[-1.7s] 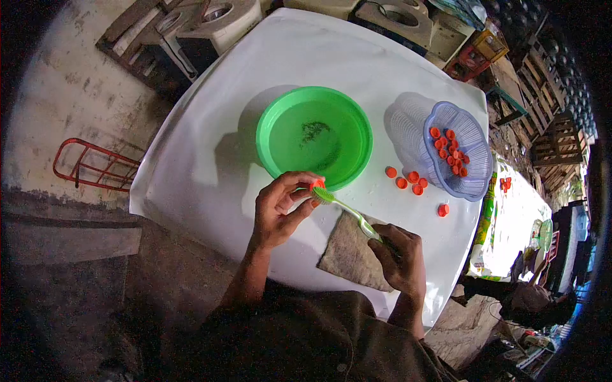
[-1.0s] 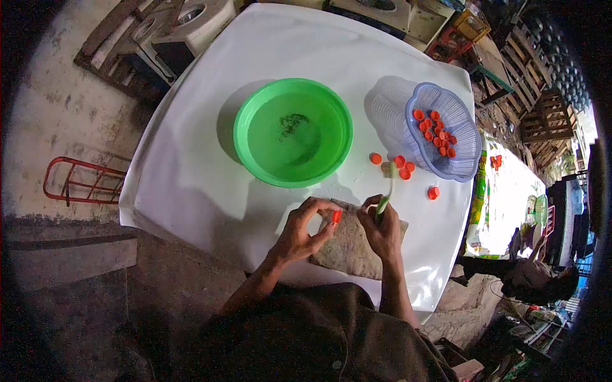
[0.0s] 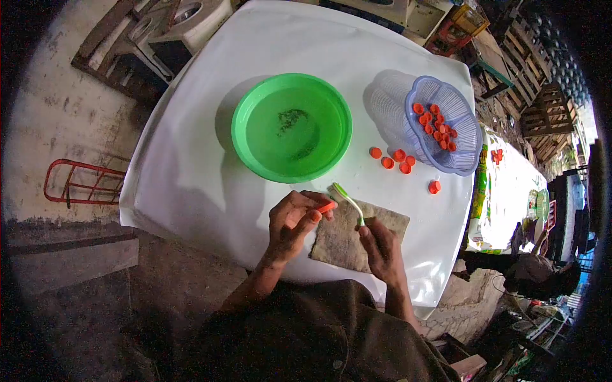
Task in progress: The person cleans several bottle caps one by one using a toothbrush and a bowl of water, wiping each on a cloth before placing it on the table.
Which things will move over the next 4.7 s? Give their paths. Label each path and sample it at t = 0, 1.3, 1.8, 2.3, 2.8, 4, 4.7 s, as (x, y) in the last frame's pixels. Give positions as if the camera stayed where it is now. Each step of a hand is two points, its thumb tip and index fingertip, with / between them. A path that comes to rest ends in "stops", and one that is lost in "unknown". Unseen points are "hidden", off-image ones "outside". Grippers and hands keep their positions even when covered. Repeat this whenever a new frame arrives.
green and white toothbrush: (360, 214) (357, 216) (348, 225) (394, 195) (373, 191) (370, 197) (369, 202)
red bottle cap: (326, 207) (313, 200) (313, 194) (327, 205) (349, 206) (349, 212) (354, 214)
left hand: (317, 214)/(318, 203) (316, 212)/(304, 206) (312, 209)/(304, 200) (315, 212)/(317, 209) (330, 202)/(328, 191) (346, 209)/(343, 197) (353, 217)/(351, 197)
right hand: (363, 231)/(360, 231) (361, 234)/(362, 227) (353, 240)/(355, 235) (361, 218)/(362, 217) (355, 213)/(355, 209) (353, 218)/(355, 211) (352, 223)/(356, 212)

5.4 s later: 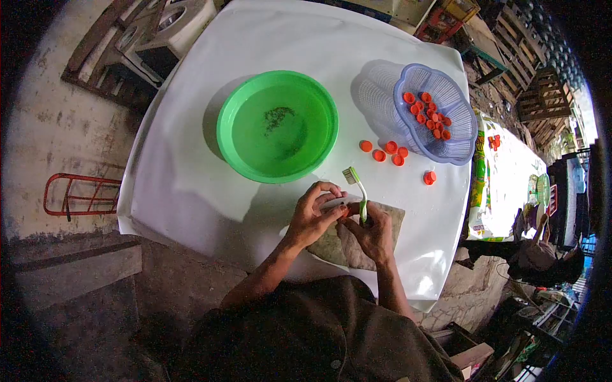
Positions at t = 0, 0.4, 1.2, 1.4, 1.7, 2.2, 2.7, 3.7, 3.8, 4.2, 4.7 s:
green and white toothbrush: (364, 199) (355, 205) (357, 195) (357, 199) (360, 190) (347, 193) (348, 192) (399, 194) (402, 193) (412, 179) (466, 141)
red bottle cap: (344, 210) (346, 210) (344, 208) (344, 211) (348, 211) (342, 209) (341, 209) (368, 217) (370, 219) (386, 194) (446, 146)
left hand: (344, 211)/(338, 194) (346, 208)/(337, 193) (337, 203)/(333, 192) (339, 205)/(335, 194) (340, 207)/(334, 197) (335, 206)/(331, 198) (334, 206)/(329, 199) (314, 230)/(304, 224) (313, 242)/(301, 234) (314, 257)/(306, 254) (314, 259)/(304, 252)
right hand: (346, 221)/(349, 210) (345, 221)/(350, 210) (346, 216)/(349, 206) (344, 217)/(349, 206) (344, 219)/(352, 208) (340, 217)/(348, 206) (340, 219)/(345, 210) (374, 227)/(367, 214) (376, 230)/(370, 216) (387, 204)/(386, 195) (441, 150)/(451, 144)

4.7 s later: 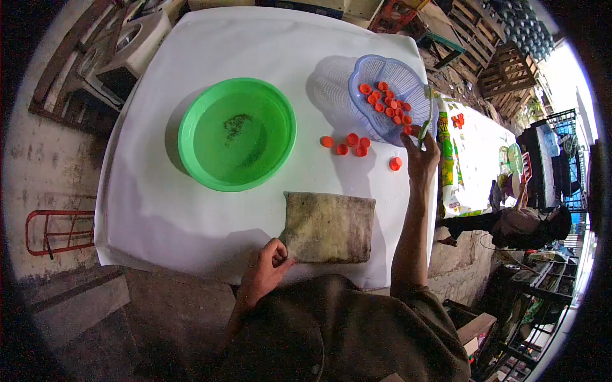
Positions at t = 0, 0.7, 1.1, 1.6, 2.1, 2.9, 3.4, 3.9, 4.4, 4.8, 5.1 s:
green and white toothbrush: (427, 122) (425, 158) (420, 157) (403, 163) (302, 173) (265, 152) (261, 158) (268, 155) (274, 156) (274, 157) (274, 163)
red bottle cap: (407, 130) (387, 127) stops
red bottle cap: (396, 162) (396, 162) (396, 162) (378, 176) (277, 204) (203, 162) (209, 154) (214, 153) stops
left hand: (292, 260)/(281, 255) (260, 250)/(259, 242) (274, 249)/(273, 237) (313, 230)/(315, 207) (290, 216)/(284, 191) (213, 171)/(197, 149) (221, 162)/(192, 143) (226, 162)/(194, 148) (230, 162)/(199, 150) stops
right hand: (403, 135)/(412, 127) (402, 167)/(409, 165) (397, 163)/(405, 164) (390, 176)/(381, 177) (299, 198)/(287, 205) (272, 157)/(276, 149) (279, 177)/(273, 163) (292, 174)/(284, 158) (297, 170)/(291, 154) (295, 172)/(289, 156) (295, 176)/(288, 161)

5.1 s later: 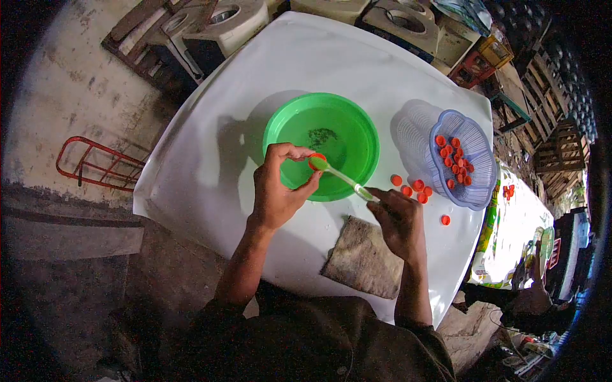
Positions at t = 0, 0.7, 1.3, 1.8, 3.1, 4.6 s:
green and white toothbrush: (357, 187) (368, 184) (366, 185) (365, 187) (360, 192) (360, 188)
red bottle cap: (318, 161) (318, 166) (316, 168) (318, 170) (310, 172) (310, 160)
left hand: (318, 171)/(296, 152) (319, 175)/(303, 158) (316, 177)/(304, 157) (320, 180)/(304, 156) (311, 185)/(302, 155) (308, 163)/(311, 153)
right hand: (372, 205)/(370, 190) (384, 206)/(382, 190) (383, 205)/(382, 189) (382, 204)/(378, 188) (374, 215)/(372, 199) (365, 210)/(366, 199)

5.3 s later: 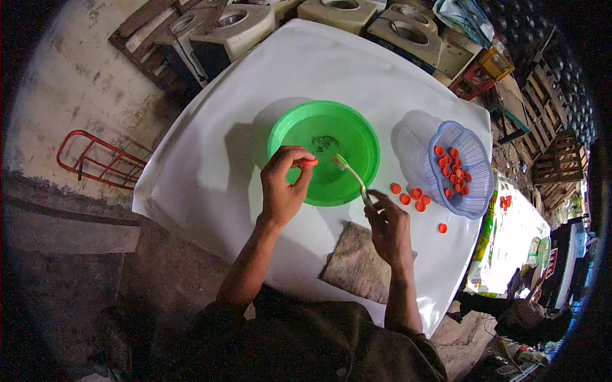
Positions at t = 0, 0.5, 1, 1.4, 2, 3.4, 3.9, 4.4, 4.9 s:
green and white toothbrush: (362, 188) (357, 176) (355, 180) (353, 192) (355, 192) (358, 197) (360, 192) (352, 199) (367, 193)
right hand: (370, 212)/(369, 197) (372, 187)/(362, 175) (368, 210)/(363, 190) (365, 212)/(363, 197) (366, 214)/(366, 199) (368, 220)/(368, 204) (368, 216)/(370, 202) (365, 218)/(365, 204) (375, 216)/(376, 204)

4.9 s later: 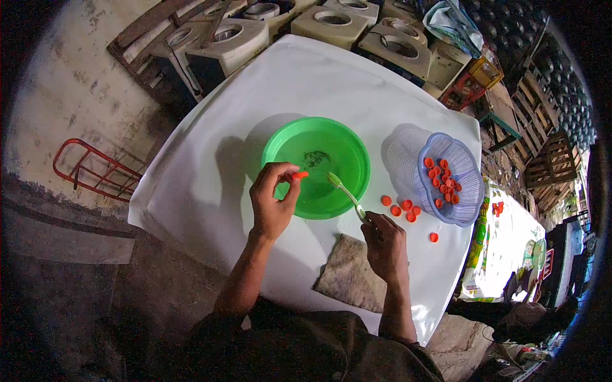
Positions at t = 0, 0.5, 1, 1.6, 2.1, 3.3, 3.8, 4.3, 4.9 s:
green and white toothbrush: (358, 205) (363, 211) (364, 211) (362, 214) (353, 224) (406, 254) stops
red bottle cap: (300, 176) (262, 145) (292, 145) (309, 166) (320, 203) hidden (373, 262) hidden hidden
left hand: (296, 179)/(295, 167) (261, 140)/(268, 130) (296, 147)/(297, 132) (313, 172)/(314, 152) (325, 215)/(322, 168) (368, 263)/(374, 253) stops
right hand: (365, 227)/(366, 215) (370, 231)/(372, 220) (371, 234)/(373, 223) (370, 239)/(370, 227) (369, 247)/(369, 234) (399, 266)/(399, 263) (399, 265)/(397, 264) stops

